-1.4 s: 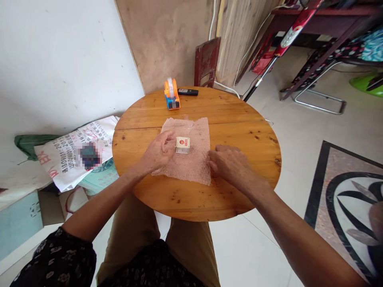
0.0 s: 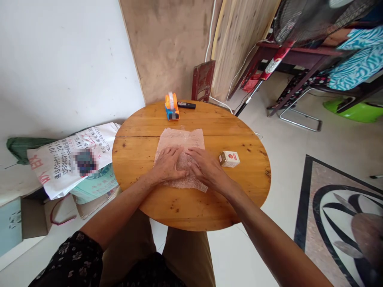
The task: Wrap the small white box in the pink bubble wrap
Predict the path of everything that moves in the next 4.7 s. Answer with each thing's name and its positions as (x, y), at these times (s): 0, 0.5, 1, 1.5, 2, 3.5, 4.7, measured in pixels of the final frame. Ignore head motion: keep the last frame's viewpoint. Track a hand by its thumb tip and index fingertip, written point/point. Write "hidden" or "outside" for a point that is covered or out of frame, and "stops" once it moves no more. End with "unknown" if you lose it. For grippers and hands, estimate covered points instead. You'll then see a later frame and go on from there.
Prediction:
small white box with red label: (230, 159) (230, 159) (230, 159) (230, 159) (230, 159) (181, 154) (182, 153)
left hand: (187, 172)/(184, 149) (175, 163)/(172, 149) (175, 166)/(170, 148) (178, 166)/(176, 148) (182, 176)/(181, 155) (167, 162)/(173, 143) (166, 163)/(175, 144)
right hand: (192, 160)/(186, 151) (188, 154)/(187, 145) (196, 150)/(193, 144) (197, 150)/(193, 145) (198, 148)/(194, 142) (188, 161)/(181, 149) (187, 161)/(182, 144)

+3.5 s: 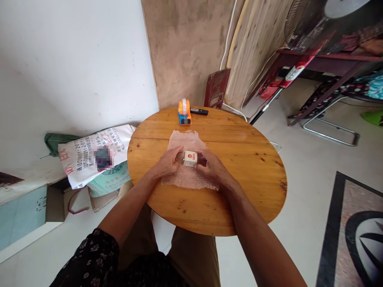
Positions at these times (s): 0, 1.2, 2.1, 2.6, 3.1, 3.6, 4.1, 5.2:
pink bubble wrap sheet: (189, 163) (189, 163) (192, 163) (193, 153) (192, 152) (195, 154) (194, 155) (191, 152)
left hand: (176, 164)/(184, 147) (176, 165)/(186, 148) (180, 190)/(188, 178) (185, 164)/(185, 164) (188, 156)/(185, 157) (190, 157)/(185, 158) (188, 157)/(185, 159) (180, 155)/(181, 147)
right hand: (198, 165)/(191, 153) (197, 165)/(192, 148) (194, 166)/(191, 153) (202, 153)/(197, 149) (200, 156)/(202, 158) (198, 158)/(203, 160) (197, 157)/(203, 161) (190, 163)/(187, 160)

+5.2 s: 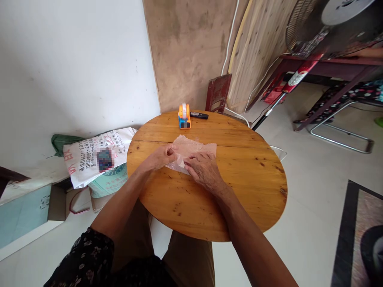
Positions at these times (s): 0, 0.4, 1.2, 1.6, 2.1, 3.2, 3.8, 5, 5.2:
small white box with red label: (181, 163) (180, 163) hidden hidden (193, 166) hidden hidden (191, 165) (190, 165)
pink bubble wrap sheet: (189, 155) (190, 156) (196, 157) (196, 158) (196, 160) (192, 155) (189, 152) (193, 156) (192, 158)
left hand: (178, 157)/(179, 150) (172, 160)/(169, 152) unknown
right hand: (187, 166)/(184, 163) (186, 167)/(181, 160) (186, 166)/(186, 148) (189, 169)/(187, 149) (204, 162)/(209, 151) (190, 157)/(196, 149) (189, 168)/(189, 152) (202, 148)/(193, 145) (200, 152)/(189, 148)

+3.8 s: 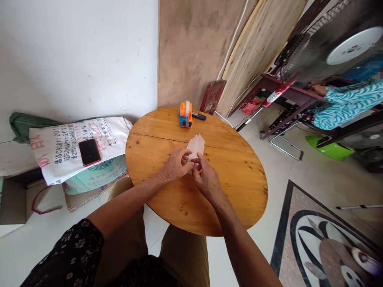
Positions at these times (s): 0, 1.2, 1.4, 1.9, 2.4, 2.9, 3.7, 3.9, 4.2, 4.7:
pink bubble wrap sheet: (195, 152) (196, 156) (195, 158) stops
left hand: (191, 163)/(191, 154) (192, 169)/(198, 149) (192, 169)/(199, 149) (193, 170)/(201, 159) (193, 170)/(201, 161) (193, 170)/(202, 160) (191, 170)/(201, 162) stops
right hand: (194, 168)/(194, 152) (205, 149)/(196, 145) (202, 152)/(191, 148) (196, 149)/(192, 148) (205, 151)/(199, 152) (196, 151)/(192, 148) (205, 146)/(204, 138) (204, 145)/(202, 142) (202, 145)/(206, 139) (198, 148)/(200, 146)

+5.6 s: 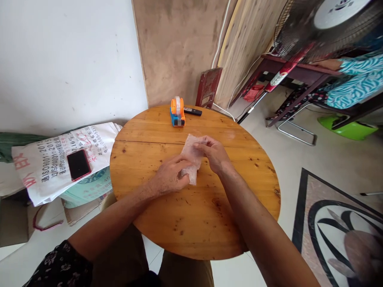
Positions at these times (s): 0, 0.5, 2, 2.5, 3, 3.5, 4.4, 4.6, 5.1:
pink bubble wrap sheet: (191, 159) (190, 166) (186, 172) (189, 169) (189, 167) (188, 173) (191, 176) (192, 176) (189, 175)
left hand: (184, 175)/(194, 166) (185, 173)/(181, 159) (183, 169)/(184, 169) (189, 172)/(191, 167) (191, 178)/(193, 162) (191, 183)/(195, 170) (195, 187)/(196, 175) (196, 187)/(196, 175) (193, 178)/(191, 172)
right hand: (193, 145)/(197, 145) (195, 161)/(199, 163) (193, 165)/(190, 165) (190, 175)/(192, 153) (199, 169)/(196, 159) (191, 173)/(187, 169) (199, 164)/(199, 166) (200, 163)/(202, 167) (197, 168)/(197, 170)

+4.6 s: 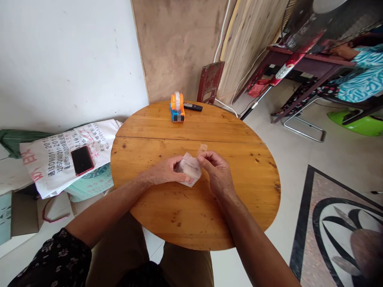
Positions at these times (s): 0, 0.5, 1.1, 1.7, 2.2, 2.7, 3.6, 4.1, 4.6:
small white box with red label: (189, 172) (187, 171) (184, 170) (181, 169) (180, 167) (182, 166) (184, 163) stops
pink bubble wrap sheet: (190, 170) (187, 169) (184, 169) (180, 168) (179, 167) (181, 167) (182, 164) stops
left hand: (193, 180)/(194, 168) (191, 172)/(189, 166) (189, 166)/(188, 163) (181, 163)/(184, 159) (180, 160)/(183, 161) (179, 160)/(182, 160) (179, 157)/(181, 151) (180, 157)/(182, 152) (176, 153)/(177, 148)
right hand: (198, 157)/(200, 161) (195, 162)/(195, 164) (192, 165)/(188, 165) (187, 164)/(182, 163) (186, 167)/(181, 166) (191, 166)/(184, 163) (188, 170)/(187, 150) (188, 169)/(187, 149) (191, 164)/(190, 153)

